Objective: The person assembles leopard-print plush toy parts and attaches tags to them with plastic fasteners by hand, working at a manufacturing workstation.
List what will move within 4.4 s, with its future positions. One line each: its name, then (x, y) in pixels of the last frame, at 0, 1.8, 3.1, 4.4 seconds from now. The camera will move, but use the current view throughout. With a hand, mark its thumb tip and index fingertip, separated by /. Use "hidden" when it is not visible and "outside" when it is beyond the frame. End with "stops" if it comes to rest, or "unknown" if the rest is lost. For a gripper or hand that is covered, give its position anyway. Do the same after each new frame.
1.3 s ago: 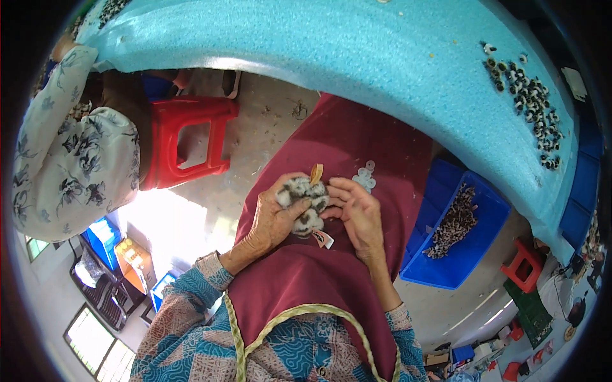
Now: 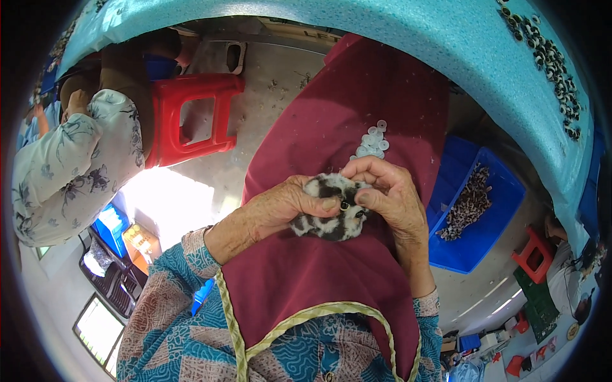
leopard-print plush toy with loop and tag: (331, 206) (315, 188) (332, 190) (333, 193)
black plastic toy eye: hidden (509, 44) (350, 195) (347, 203)
left hand: (334, 205)/(347, 193) (323, 193)/(328, 191) (332, 168)/(347, 180) (334, 175)/(348, 182)
right hand: (357, 192)/(348, 172) (510, 53)/(515, 38) (359, 207)/(357, 193) (347, 211)/(356, 193)

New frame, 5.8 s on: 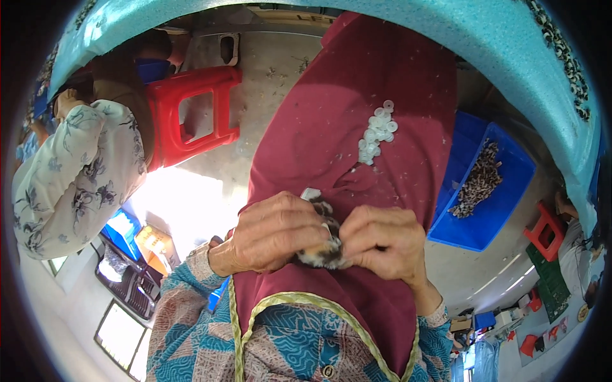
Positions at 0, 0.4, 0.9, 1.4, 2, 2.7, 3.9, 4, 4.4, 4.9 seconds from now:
leopard-print plush toy with loop and tag: (321, 234) (315, 230) (320, 237) (309, 241) (329, 244) (336, 245) (336, 222) (336, 217) (334, 170) (327, 173)
translucent white plastic washer: hidden hidden hidden hidden (376, 156) (373, 168) (347, 190) (345, 192) hidden hidden
left hand: (313, 247)/(325, 226) (303, 259)/(304, 248) (302, 258)/(296, 250) (301, 237)/(299, 236) (310, 231)/(321, 235) (313, 233)/(325, 235) (326, 211)/(339, 192) (325, 204)/(335, 188) (319, 163)/(330, 151) (327, 176)/(322, 155)
right hand: (345, 264)/(349, 253) (332, 279)/(330, 272) (340, 269)/(331, 263) (332, 268)/(326, 262) (388, 158)/(383, 150) (378, 170)/(380, 149) (348, 198)/(357, 183) (348, 195)/(357, 182) (321, 188)/(341, 154) (322, 177)/(340, 168)

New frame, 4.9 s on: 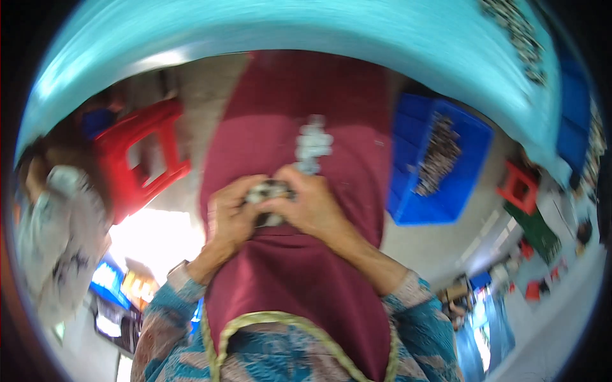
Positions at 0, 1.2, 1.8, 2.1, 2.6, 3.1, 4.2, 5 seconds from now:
leopard-print plush toy with loop and tag: (269, 198) (452, 209) (444, 197) (424, 205) (391, 230) (344, 212) hidden hidden
left hand: (269, 201)/(261, 180) (352, 188)/(357, 180) (392, 213)/(420, 214) (385, 227)/(412, 228) (379, 235)/(394, 226) (353, 206)/(359, 199) (345, 171)/(341, 175) (344, 166)/(342, 170)
right hand: (263, 204)/(280, 189) (464, 222)/(463, 219) (452, 227)/(456, 232) (434, 235)/(437, 242) (397, 236)/(413, 223) (356, 221)/(355, 201) (532, 209)/(545, 208) unknown

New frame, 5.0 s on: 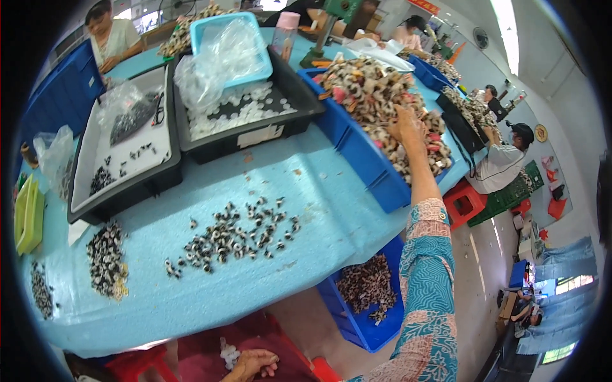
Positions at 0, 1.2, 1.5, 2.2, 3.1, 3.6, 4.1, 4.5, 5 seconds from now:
bunch of leopard-print plush skins: (399, 129) (358, 120) (334, 137) (312, 166) (316, 157) stops
leopard-print plush skin with pink patch: hidden hidden hidden hidden (300, 328) (231, 380) (238, 377) outside outside
leopard-print plush skin with loop: hidden hidden hidden hidden (294, 301) (221, 367) (225, 357) (232, 371) (214, 370)
left hand: (273, 358)/(275, 361) (329, 181)/(335, 178) (313, 201)/(314, 197) (229, 140)/(234, 114) (244, 351)/(239, 338) (220, 373)/(220, 367) (206, 378)/(201, 371) (213, 379)/(219, 374) (206, 377)/(204, 376)
right hand: (384, 132)/(391, 105) (368, 119)/(368, 102) (350, 133)/(345, 121) (323, 189)/(319, 135) (309, 334)/(303, 304) (249, 369)/(244, 352) (245, 365)/(238, 356) outside/(246, 378) outside/(227, 371)

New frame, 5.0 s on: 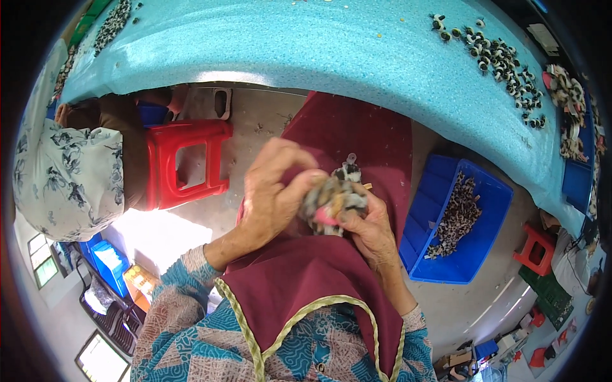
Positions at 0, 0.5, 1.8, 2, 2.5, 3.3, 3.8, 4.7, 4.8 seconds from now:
leopard-print plush skin with pink patch: (333, 203) (335, 194) (329, 206) (328, 207) (320, 199) (338, 215) (333, 208) (337, 214) (336, 214)
left hand: (318, 176)/(313, 173) (321, 200)/(321, 199) (316, 200)/(314, 212) (313, 204)/(311, 216) (311, 197)/(308, 204) (329, 252)/(340, 214) (323, 199)/(329, 191) (330, 209)/(339, 207) (331, 207)/(339, 206)
right hand: (336, 218)/(335, 187) (331, 212)/(330, 189) (320, 225)/(323, 205) (320, 223)/(327, 207) (322, 210)/(331, 196) (362, 215)/(349, 199) (367, 194)/(355, 177) (371, 196)/(367, 186) (369, 199)/(365, 189)

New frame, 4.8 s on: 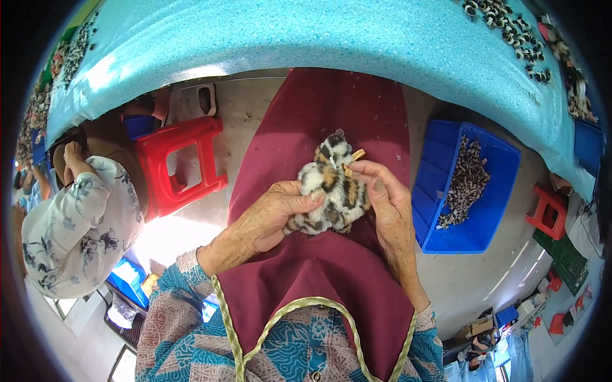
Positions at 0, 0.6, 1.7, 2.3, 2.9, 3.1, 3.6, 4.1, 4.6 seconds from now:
leopard-print plush skin with pink patch: (329, 201) (332, 210) (337, 227) (324, 201) (324, 192) (322, 198) (323, 197) (327, 201) (326, 204)
black plastic toy eye: hidden hidden hidden hidden (485, 42) (488, 49) (385, 172) (372, 198) (344, 210)
left hand: (321, 195)/(332, 191) (328, 192)/(342, 192) (335, 212)/(350, 202) (319, 198)/(330, 185) (314, 178)/(328, 171) (316, 184)/(331, 180) (319, 181)/(334, 178) (324, 184)/(336, 184) (333, 200)/(336, 193)
right hand: (363, 180)/(358, 169) (359, 183)/(359, 169) (367, 195)/(369, 182) (488, 62)/(492, 49) (487, 52)/(484, 37) (492, 55)/(492, 41) (384, 182)/(386, 158) (373, 204)/(370, 191) (353, 212)/(355, 188)

